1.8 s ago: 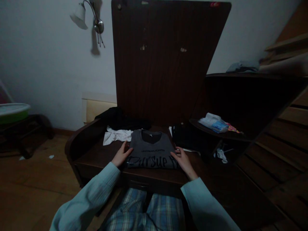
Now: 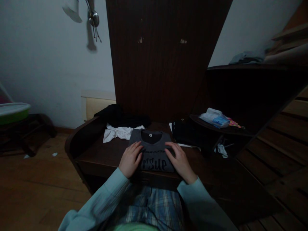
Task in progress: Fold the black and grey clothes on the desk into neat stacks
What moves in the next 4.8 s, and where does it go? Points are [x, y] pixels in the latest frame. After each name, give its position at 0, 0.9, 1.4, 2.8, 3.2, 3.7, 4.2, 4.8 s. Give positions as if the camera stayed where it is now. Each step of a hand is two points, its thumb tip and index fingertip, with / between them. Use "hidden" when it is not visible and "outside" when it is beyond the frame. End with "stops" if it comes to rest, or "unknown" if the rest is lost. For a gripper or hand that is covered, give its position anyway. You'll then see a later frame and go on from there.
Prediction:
grey printed T-shirt: [152, 151] [151, 152] [157, 144] [187, 132] [188, 133] stops
left hand: [140, 153]/[143, 148] [134, 149]/[130, 139] [144, 142]/[143, 131] [178, 147]/[186, 140] [164, 142]/[168, 136] [130, 131]/[130, 125] [130, 133]/[133, 131] [128, 129]/[131, 128]
right hand: [167, 151]/[165, 146] [167, 150]/[166, 143] [177, 140]/[170, 133] [198, 133]/[197, 133] [188, 132]/[188, 127] [158, 137]/[156, 134] [149, 143]/[148, 145] [150, 143]/[148, 144]

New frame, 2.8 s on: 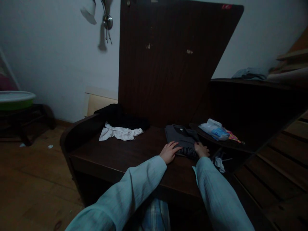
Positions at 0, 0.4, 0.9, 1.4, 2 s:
left hand: [174, 155]/[182, 148] [160, 148]/[165, 142] [127, 132]/[129, 126] [128, 134]/[130, 132] [126, 130]/[129, 129]
right hand: [196, 143]/[195, 143] [186, 140]/[186, 135] [154, 142]/[153, 139] [145, 147]/[143, 148] [146, 147]/[144, 147]

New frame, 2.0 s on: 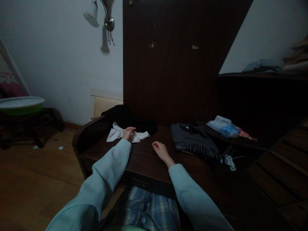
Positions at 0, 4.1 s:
black shirt: [128, 119] [150, 169]
right hand: [154, 146]/[152, 146] [165, 139]/[166, 136]

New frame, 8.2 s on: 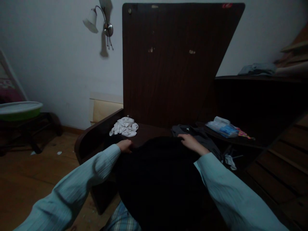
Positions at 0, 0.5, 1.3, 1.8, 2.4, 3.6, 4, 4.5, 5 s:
black shirt: [161, 180] [160, 168] [156, 177] [155, 178] [151, 178] [157, 174] [158, 174] [157, 172] [155, 175]
left hand: [130, 153]/[133, 151] [130, 127]/[132, 120] [133, 155]/[132, 155] [142, 152]/[143, 145] [114, 140]/[112, 139] [138, 169]/[138, 158] [133, 164]/[135, 157] [133, 166]/[134, 160] [124, 162]/[126, 162]
right hand: [184, 138]/[178, 137] [191, 122]/[191, 119] [171, 176]/[171, 180] [150, 148]/[151, 149] [150, 149]/[151, 151] [177, 167]/[182, 164] [197, 149]/[198, 150] [183, 142]/[183, 143] [170, 165]/[169, 168]

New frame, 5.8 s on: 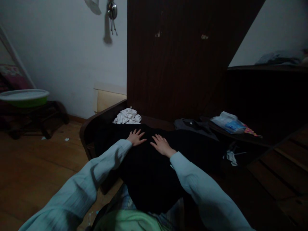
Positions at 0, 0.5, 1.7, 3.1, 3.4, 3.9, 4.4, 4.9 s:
left hand: [147, 140]/[145, 133] [148, 135]/[149, 130] [113, 130]/[116, 125] [129, 149]/[125, 146] [139, 135]/[137, 138] [137, 130]/[137, 128] [134, 126]/[131, 126] [132, 121]/[131, 122]
right hand: [152, 144]/[153, 137] [149, 140]/[150, 135] [152, 140]/[152, 135] [153, 140]/[152, 136] [153, 141]/[152, 136] [153, 141]/[152, 136] [148, 138]/[151, 140] [146, 140]/[148, 140]

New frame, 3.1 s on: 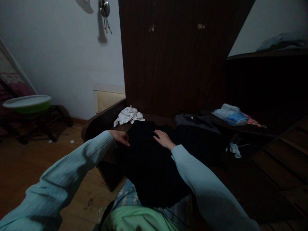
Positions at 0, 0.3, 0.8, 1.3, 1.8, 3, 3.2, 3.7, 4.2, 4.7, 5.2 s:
left hand: [131, 146]/[126, 144] [140, 132]/[138, 136] [137, 128]/[137, 126] [134, 124]/[132, 124] [133, 119]/[132, 121] [128, 132]/[128, 125] [127, 131]/[127, 126] [129, 134]/[130, 133] [130, 139]/[132, 135] [128, 131]/[129, 130] [120, 147]/[115, 149]
right hand: [154, 137]/[153, 133] [154, 137]/[153, 133] [154, 137]/[153, 133] [149, 135]/[152, 136] [146, 137]/[149, 137] [154, 132]/[155, 133] [155, 133]/[156, 134] [156, 129]/[157, 135] [155, 130]/[154, 135] [155, 133]/[155, 135] [191, 162]/[193, 167]

